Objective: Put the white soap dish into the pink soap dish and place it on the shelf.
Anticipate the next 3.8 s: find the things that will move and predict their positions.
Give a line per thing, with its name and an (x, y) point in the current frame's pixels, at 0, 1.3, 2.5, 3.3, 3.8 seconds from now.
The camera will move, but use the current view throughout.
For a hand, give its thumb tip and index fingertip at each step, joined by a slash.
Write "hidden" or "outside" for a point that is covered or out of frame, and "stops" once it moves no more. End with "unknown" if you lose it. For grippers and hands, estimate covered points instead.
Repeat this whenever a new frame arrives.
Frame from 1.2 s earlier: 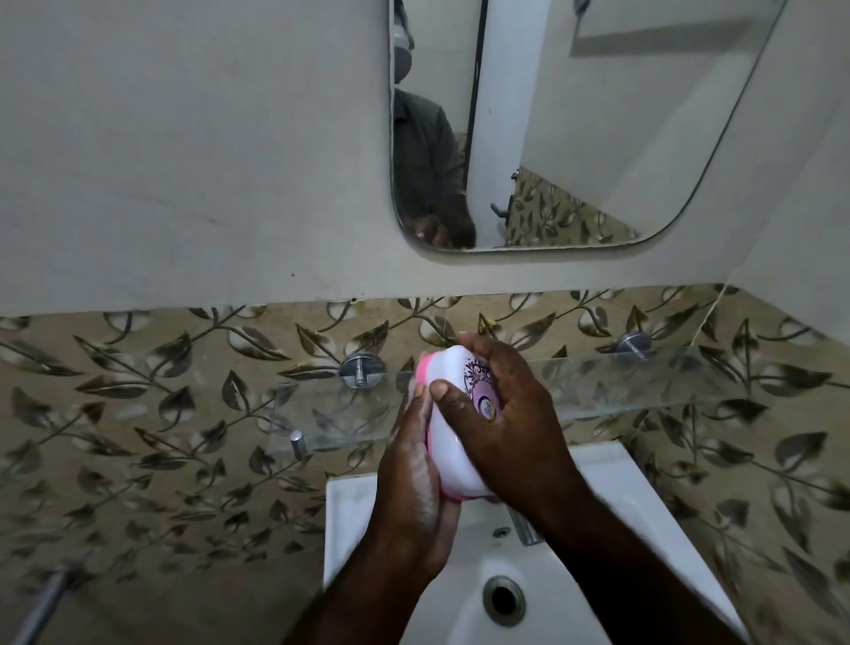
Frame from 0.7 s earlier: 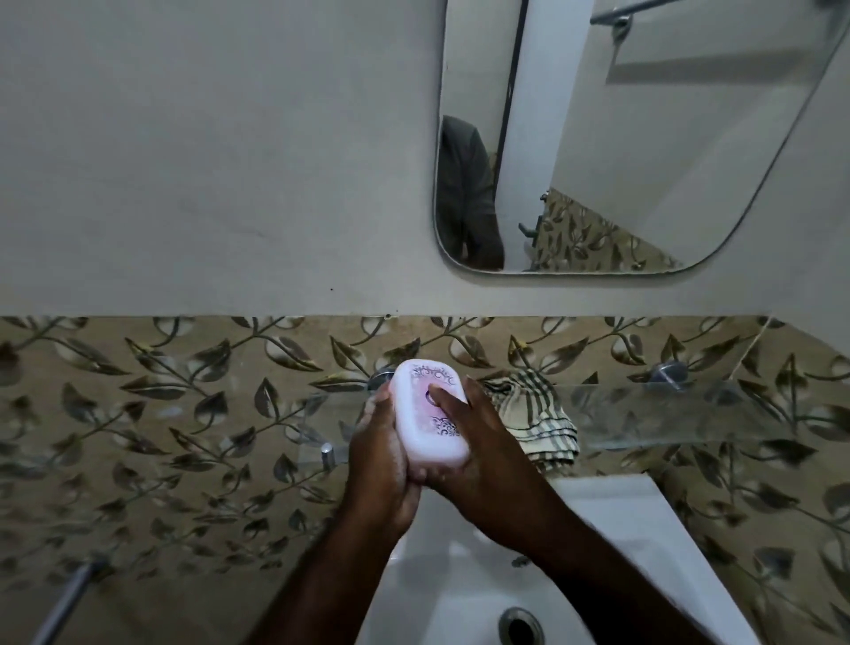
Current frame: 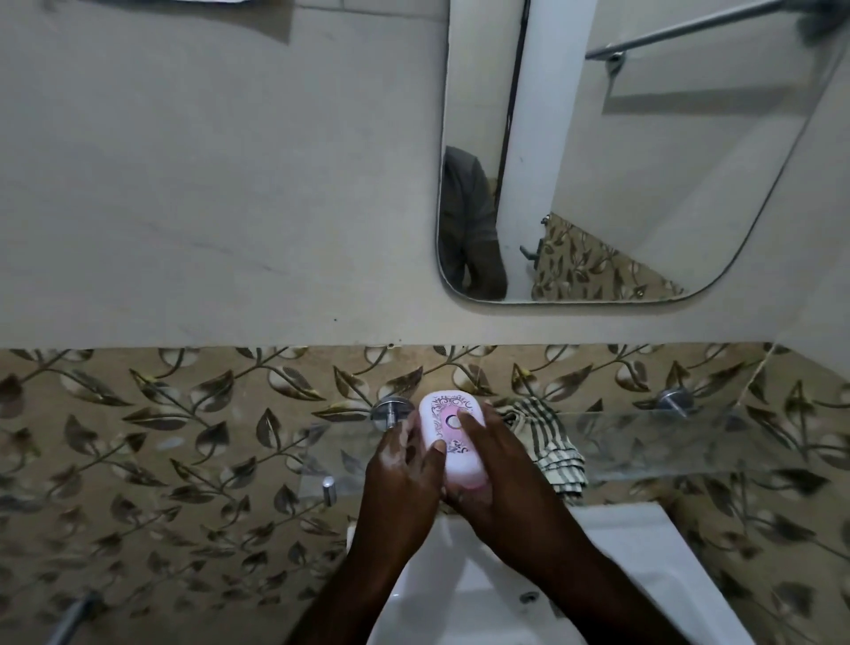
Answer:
striped checked cloth: (547, 446) (683, 572) (694, 615) (661, 534) (643, 538)
left hand: (436, 442)/(428, 409) (664, 574)/(658, 547) (701, 545)/(679, 574) (655, 539)/(619, 497) (658, 563)/(609, 517)
right hand: (442, 480)/(458, 406) (693, 514)/(672, 511) (728, 613)/(735, 622) (697, 517)/(702, 504) (638, 536)/(651, 529)

